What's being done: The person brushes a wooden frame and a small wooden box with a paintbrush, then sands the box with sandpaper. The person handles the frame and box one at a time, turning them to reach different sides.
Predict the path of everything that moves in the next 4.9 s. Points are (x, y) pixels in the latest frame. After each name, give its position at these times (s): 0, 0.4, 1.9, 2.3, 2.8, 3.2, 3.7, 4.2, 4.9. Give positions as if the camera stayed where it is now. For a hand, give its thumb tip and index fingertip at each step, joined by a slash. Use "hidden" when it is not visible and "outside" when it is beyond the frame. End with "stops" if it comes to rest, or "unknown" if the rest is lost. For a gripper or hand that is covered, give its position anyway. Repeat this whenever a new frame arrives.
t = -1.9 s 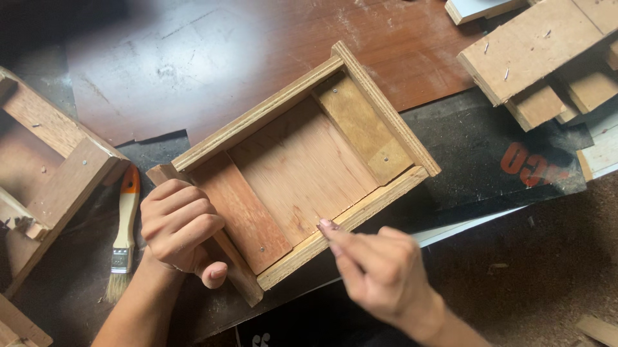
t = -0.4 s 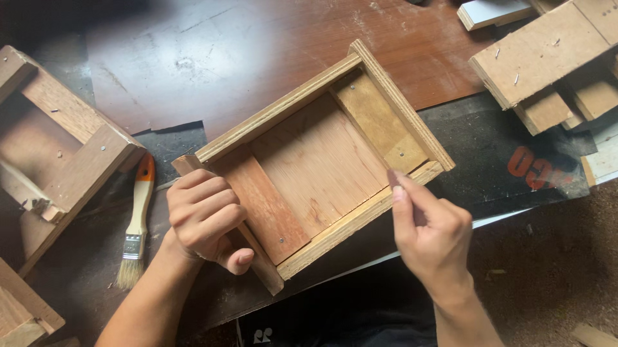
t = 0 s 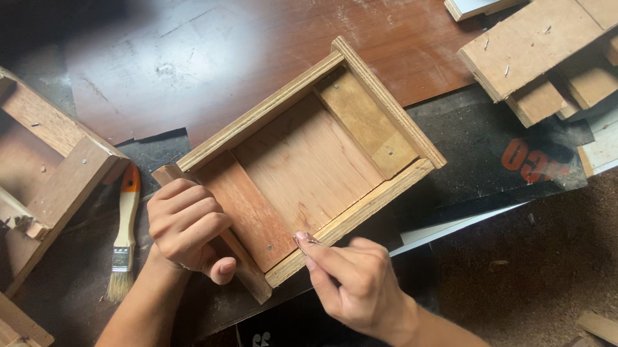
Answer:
folded piece of sandpaper: (308, 241) (354, 205) (333, 221) (349, 206) (335, 218) (345, 213) (387, 185) (342, 215) (396, 181)
right hand: (312, 260)/(301, 239) (358, 215)/(351, 198) (338, 238)/(328, 222) (352, 216)/(345, 199) (341, 232)/(329, 216) (349, 227)/(341, 205) (391, 197)/(389, 176) (347, 229)/(335, 212) (398, 193)/(393, 172)

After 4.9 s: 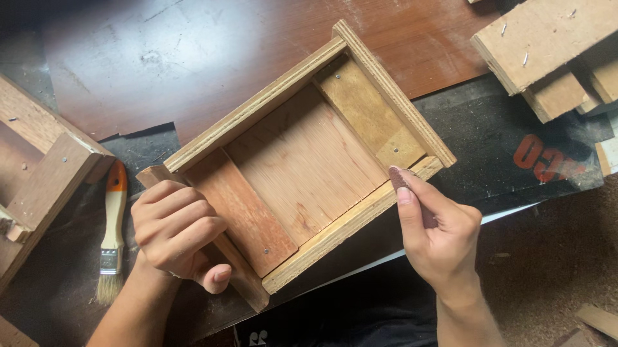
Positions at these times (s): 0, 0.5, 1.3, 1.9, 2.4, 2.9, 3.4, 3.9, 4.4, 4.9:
folded piece of sandpaper: (399, 180) (387, 180) (374, 193) (367, 200) (421, 162) (371, 192) (296, 257) (366, 201) (375, 190) (280, 259)
right hand: (401, 193)/(395, 170) (391, 194)/(384, 176) (375, 206)/(368, 185) (366, 209)/(358, 197) (423, 170)/(420, 152) (377, 205)/(371, 184) (299, 275)/(286, 255) (361, 214)/(356, 192) (374, 206)/(368, 188) (286, 277)/(271, 252)

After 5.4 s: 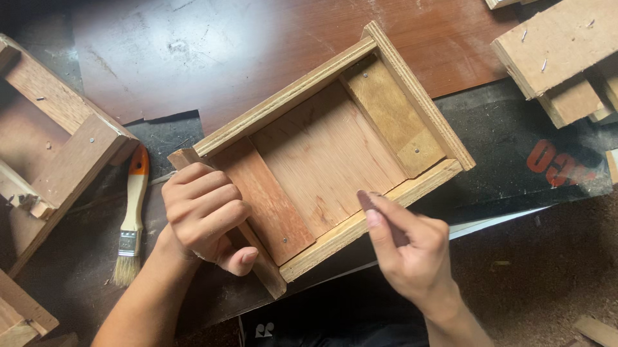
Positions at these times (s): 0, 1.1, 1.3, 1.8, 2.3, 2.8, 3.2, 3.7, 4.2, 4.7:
folded piece of sandpaper: (369, 203) (327, 236) (350, 217) (387, 196) (366, 206) (347, 215) (383, 194) (343, 223) (430, 174) (349, 215)
right hand: (368, 213)/(364, 197) (332, 252)/(325, 225) (356, 226)/(347, 205) (386, 212)/(384, 189) (369, 214)/(365, 193) (348, 229)/(340, 209) (386, 205)/(380, 184) (347, 239)/(340, 216) (431, 185)/(433, 163) (352, 233)/(345, 208)

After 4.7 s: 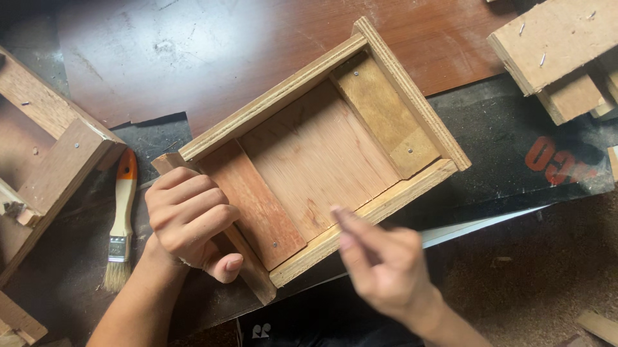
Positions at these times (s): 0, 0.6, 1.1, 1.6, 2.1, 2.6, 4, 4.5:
folded piece of sandpaper: (342, 218) (394, 186) (343, 216) (360, 210) (389, 195) (417, 179) (355, 215) (417, 177)
left hand: (246, 249)/(225, 215) (247, 250)/(225, 218) (249, 249)/(224, 218) (246, 249)/(221, 218) (248, 249)/(225, 218) (249, 249)/(224, 218) (247, 252)/(224, 218) (246, 249)/(211, 226)
right hand: (345, 236)/(337, 211) (394, 196)/(389, 176) (350, 228)/(342, 212) (364, 226)/(359, 201) (388, 207)/(385, 184) (420, 188)/(418, 167) (354, 230)/(351, 226) (420, 186)/(419, 167)

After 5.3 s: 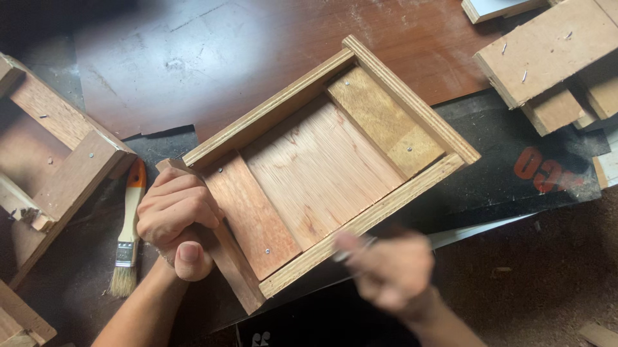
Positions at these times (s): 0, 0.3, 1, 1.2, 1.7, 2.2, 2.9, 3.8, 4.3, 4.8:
small wooden box: (317, 172) (316, 171) (310, 166) (313, 163) (313, 163) (309, 163) (310, 163) (311, 160) (319, 159) (311, 162)
folded piece of sandpaper: (351, 247) (353, 249) (330, 258) (364, 228) (388, 215) (417, 194) (417, 195) (355, 235) (424, 189) (417, 193)
left hand: (193, 240)/(208, 228) (204, 238)/(209, 228) (232, 242)/(215, 225) (235, 239)/(213, 223) (233, 239)/(213, 221) (231, 244)/(211, 226) (230, 243)/(212, 225) (234, 240)/(214, 225) (243, 237)/(218, 226) (235, 241)/(215, 228)
right hand: (350, 251)/(339, 240) (341, 271)/(337, 256) (341, 262)/(325, 255) (354, 243)/(346, 232) (374, 228)/(371, 219) (406, 205)/(407, 197) (400, 207)/(398, 199) (345, 248)/(345, 237) (416, 200)/(417, 190) (409, 205)/(408, 195)

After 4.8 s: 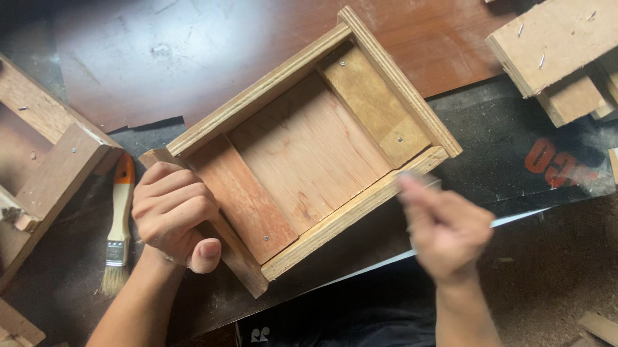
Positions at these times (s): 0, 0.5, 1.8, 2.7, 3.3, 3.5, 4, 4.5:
folded piece of sandpaper: (416, 181) (342, 232) (337, 235) (447, 166) (374, 203) (467, 147) (369, 211) (364, 220)
right hand: (408, 194)/(407, 183) (340, 245)/(334, 233) (331, 252)/(327, 241) (437, 172)/(438, 160) (366, 218)/(363, 206) (453, 157)/(457, 144) (362, 225)/(359, 216) (357, 231)/(356, 221)

